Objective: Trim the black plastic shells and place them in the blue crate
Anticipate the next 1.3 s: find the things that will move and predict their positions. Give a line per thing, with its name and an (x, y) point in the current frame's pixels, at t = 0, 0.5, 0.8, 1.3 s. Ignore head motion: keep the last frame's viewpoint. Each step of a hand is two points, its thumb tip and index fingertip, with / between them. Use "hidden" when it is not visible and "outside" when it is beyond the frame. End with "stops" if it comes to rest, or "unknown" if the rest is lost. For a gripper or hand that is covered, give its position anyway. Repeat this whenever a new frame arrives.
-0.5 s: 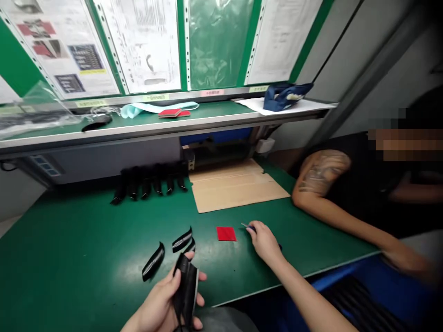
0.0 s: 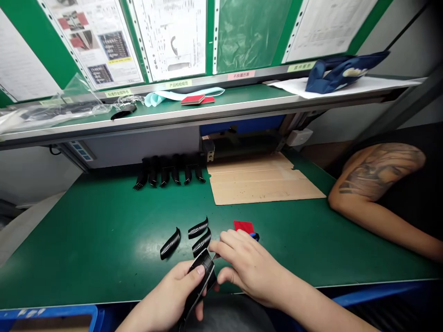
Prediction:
blue utility knife: (237, 244) (239, 230) (229, 241) (237, 219)
bunch of black plastic shells: (197, 284) (198, 279) (199, 259) (197, 247)
left hand: (205, 262)/(208, 287) (209, 254)/(216, 282) (204, 240)/(210, 244) (198, 228)/(203, 230)
right hand: (213, 271)/(212, 253) (211, 258)/(225, 251) (223, 231)/(227, 254) (206, 250)/(222, 237)

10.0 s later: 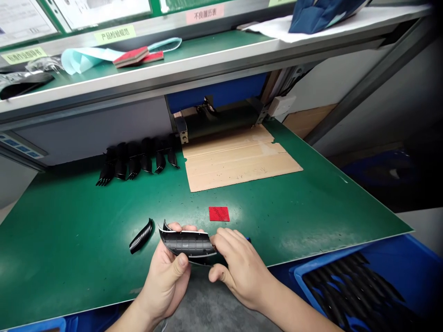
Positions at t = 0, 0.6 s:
right hand: (210, 276)/(213, 253) (206, 269)/(217, 272)

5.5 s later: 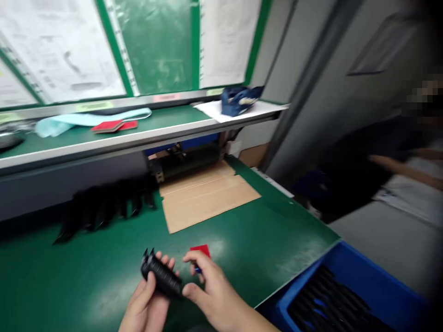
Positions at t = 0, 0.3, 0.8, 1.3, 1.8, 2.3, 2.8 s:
blue utility knife: (197, 269) (189, 297) (199, 294) (208, 287) (196, 295) (205, 284) (208, 282)
bunch of black plastic shells: hidden (149, 298) (147, 314) (151, 312) (151, 297) stops
right hand: (179, 292)/(181, 263) (175, 328)/(177, 302) outside/(174, 298) (175, 314)/(191, 311) outside/(186, 313) (169, 318)/(181, 297) (171, 308)/(184, 307)

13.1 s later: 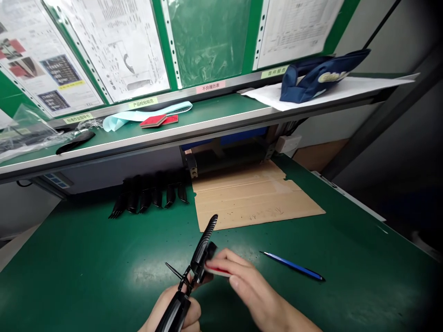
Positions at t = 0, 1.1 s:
black plastic shells on a sprue: (189, 277) (207, 290)
left hand: (191, 273)/(210, 281) (210, 306)/(194, 313)
right hand: (231, 270)/(207, 259) (213, 303)/(213, 282)

